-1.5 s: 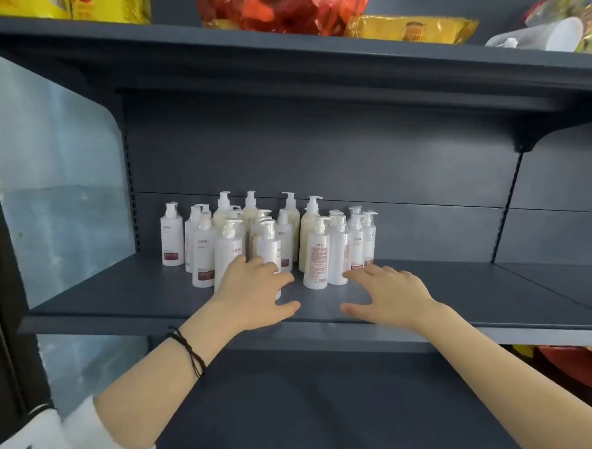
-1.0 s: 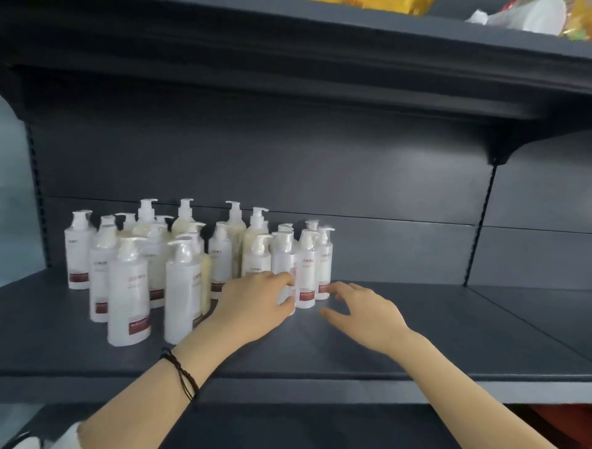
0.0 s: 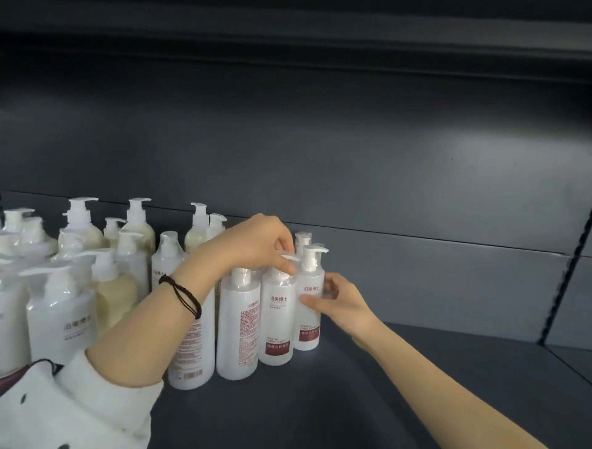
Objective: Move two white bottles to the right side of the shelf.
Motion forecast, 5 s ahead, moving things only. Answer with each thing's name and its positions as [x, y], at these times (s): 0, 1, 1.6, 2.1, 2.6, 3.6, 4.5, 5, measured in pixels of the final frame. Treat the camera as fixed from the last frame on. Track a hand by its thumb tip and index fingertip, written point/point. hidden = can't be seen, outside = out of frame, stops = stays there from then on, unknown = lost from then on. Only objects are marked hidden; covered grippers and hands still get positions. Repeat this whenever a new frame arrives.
white pump bottle with red label: [278, 313] [414, 325] [422, 301] [431, 287] stops
white pump bottle with red label: [309, 301] [447, 319] [452, 305] [455, 292] stops
white pump bottle with red label: [192, 341] [192, 341] [192, 341] [192, 341] [193, 327] [374, 317] [408, 305] [408, 305]
white pump bottle with red label: [239, 326] [239, 326] [239, 326] [239, 326] [241, 319] [424, 332] [465, 321] [465, 321]
white pump bottle with red label: hidden [259, 284] [259, 284] [259, 284] [259, 284] [259, 284] [259, 284] [250, 294]
white pump bottle with red label: [302, 243] [302, 243] [302, 243] [302, 243] [302, 243] [302, 243] [302, 243] [299, 282]
left hand: [296, 272]/[292, 260] [422, 295]/[400, 266] [416, 330]/[399, 306] [332, 325]/[326, 308] [198, 327]/[179, 273] [387, 340]/[358, 311] [286, 330]/[271, 310] [265, 282]/[239, 249]
right hand: [300, 297]/[311, 280] [446, 319]/[451, 298] [442, 311]/[468, 283] [370, 315]/[367, 300] [235, 339]/[256, 305] [416, 344]/[439, 319] [339, 338]/[337, 312] [294, 284]/[318, 270]

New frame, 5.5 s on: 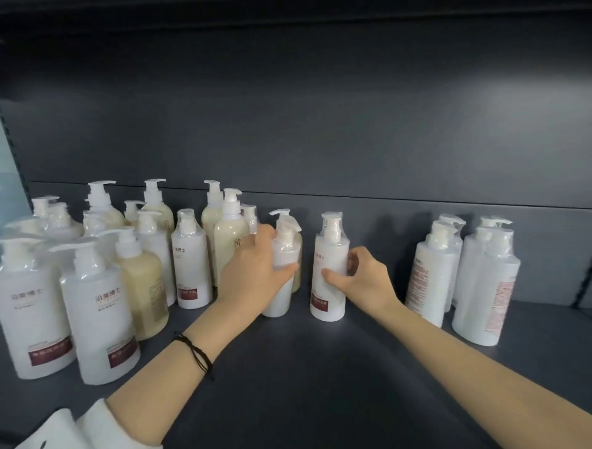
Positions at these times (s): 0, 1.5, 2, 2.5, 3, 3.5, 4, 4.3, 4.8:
white pump bottle with red label: [281, 270] [474, 294] stops
white pump bottle with red label: [329, 269] [544, 287] [533, 287] stops
white pump bottle with red label: [34, 313] [34, 313] [34, 313] [34, 313] [21, 315] [36, 340] [231, 345] [410, 349] [489, 331]
white pump bottle with red label: [99, 317] [99, 317] [99, 317] [99, 317] [94, 314] [136, 320] [341, 341] [514, 359] [571, 326]
left hand: [296, 260]/[273, 232] [462, 303]/[438, 299] [328, 348]/[302, 318] [49, 379]/[49, 360] [47, 330]/[28, 297] [64, 360]/[65, 316] [254, 368]/[247, 310] [420, 374]/[394, 321] [483, 347]/[435, 307]
right hand: [323, 271]/[343, 261] [543, 291]/[559, 273] [383, 342]/[374, 296] [137, 386]/[162, 325] [68, 331]/[116, 292] [125, 321]/[164, 292] [317, 344]/[365, 302] [474, 350]/[524, 321] [531, 326]/[576, 292]

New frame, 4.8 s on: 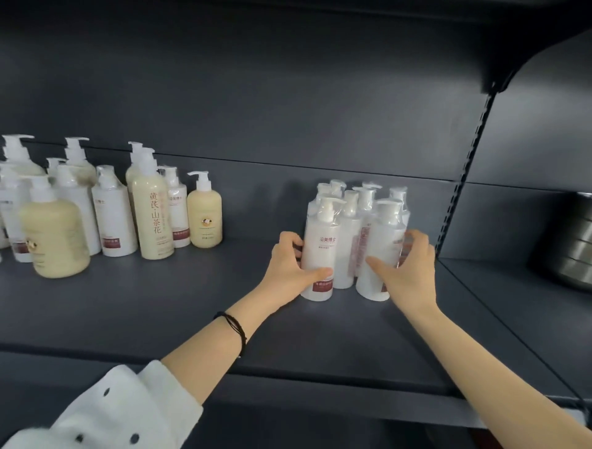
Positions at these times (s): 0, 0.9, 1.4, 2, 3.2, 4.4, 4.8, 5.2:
white pump bottle with red label: [320, 252] [295, 250] hidden hidden hidden hidden hidden hidden
white pump bottle with red label: [381, 252] [340, 247] hidden hidden hidden hidden hidden hidden
white pump bottle with red label: outside outside outside outside outside [212, 259] [298, 269] [314, 267]
white pump bottle with red label: [13, 215] [13, 215] [13, 215] [18, 219] outside [269, 282] [362, 273] [366, 260]
left hand: [331, 271]/[306, 246] [79, 279]/[76, 260] outside outside outside [207, 278]/[193, 226] [310, 286]/[284, 241] [323, 287]/[300, 245]
right hand: [368, 257]/[401, 234] [133, 280]/[137, 251] outside outside outside [239, 279]/[278, 235] [342, 268]/[384, 241] [349, 262]/[388, 236]

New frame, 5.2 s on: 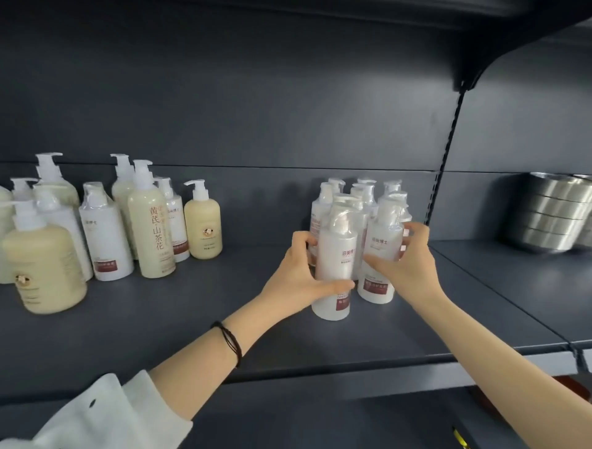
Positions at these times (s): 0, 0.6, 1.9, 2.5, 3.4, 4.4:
white pump bottle with red label: outside outside outside outside outside [338, 274]
white pump bottle with red label: outside outside outside outside outside [409, 271]
left hand: [354, 281]/[322, 245] [170, 303]/[170, 282] outside outside outside [350, 272]/[340, 257]
right hand: [366, 256]/[398, 227] [196, 298]/[195, 273] outside outside outside [393, 276]/[423, 242]

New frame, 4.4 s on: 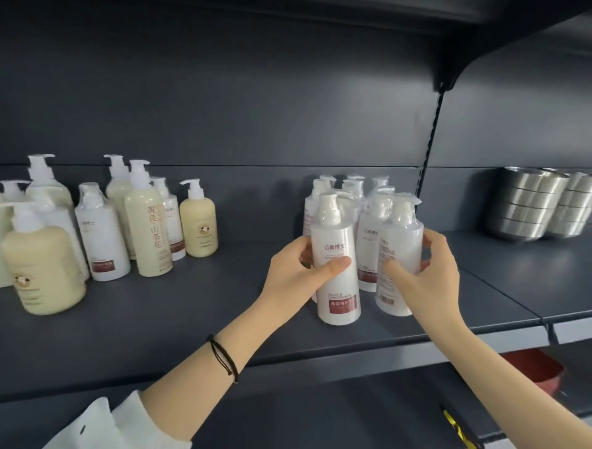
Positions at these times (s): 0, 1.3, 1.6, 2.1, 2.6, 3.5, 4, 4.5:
white pump bottle with red label: [335, 262] [381, 259] stops
white pump bottle with red label: [399, 257] [414, 243] stops
white pump bottle with red label: [57, 227] [57, 227] [57, 227] hidden hidden [45, 221] outside outside
white pump bottle with red label: [102, 234] [102, 234] [102, 234] [102, 234] [102, 234] [99, 234] [72, 203] [88, 216]
left hand: [346, 259]/[336, 246] [388, 291]/[374, 292] [332, 296]/[306, 292] [136, 315]/[116, 297] outside [52, 211]/[49, 206] outside outside
right hand: [385, 263]/[411, 230] [414, 252]/[426, 238] [382, 271]/[374, 266] [184, 303]/[178, 282] [44, 257]/[50, 235] [78, 223]/[80, 167] [51, 196]/[59, 131] [50, 196]/[91, 156]

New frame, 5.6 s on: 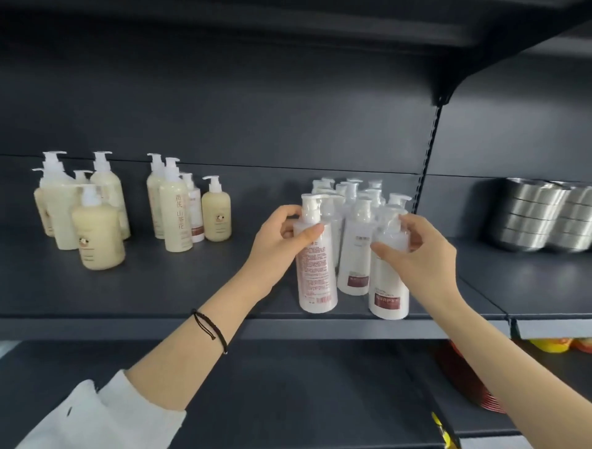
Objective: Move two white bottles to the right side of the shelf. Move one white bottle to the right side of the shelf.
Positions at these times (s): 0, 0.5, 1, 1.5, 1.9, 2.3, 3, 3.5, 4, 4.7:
white pump bottle with red label: [315, 257] [341, 256] [344, 252] [341, 246] [341, 246] hidden hidden hidden hidden hidden
white pump bottle with red label: [389, 266] [394, 251] [396, 247] [399, 240] [399, 240] hidden hidden hidden hidden hidden
squat yellow pump bottle: [97, 232] [97, 232] [97, 232] [97, 232] [97, 232] [97, 232] [97, 232] [36, 232] outside outside
tall cream pump bottle: [175, 210] [175, 210] [175, 210] [175, 210] [175, 210] [175, 210] [171, 209] [148, 209] [127, 206] [121, 189]
left hand: [320, 226]/[311, 210] [351, 230]/[337, 213] [355, 228]/[336, 209] [298, 256]/[283, 247] [181, 265]/[171, 251] [59, 226]/[57, 221] [111, 224]/[98, 203] [54, 222]/[40, 203] [12, 216]/outside [140, 225]/[148, 205]
right hand: [375, 242]/[396, 214] [388, 232]/[408, 208] [392, 234]/[409, 209] [334, 258]/[327, 249] [219, 267]/[208, 249] [115, 245]/[109, 230] [159, 210]/[187, 190] [143, 211]/[168, 194] [125, 208]/[156, 192] [178, 205]/[185, 196]

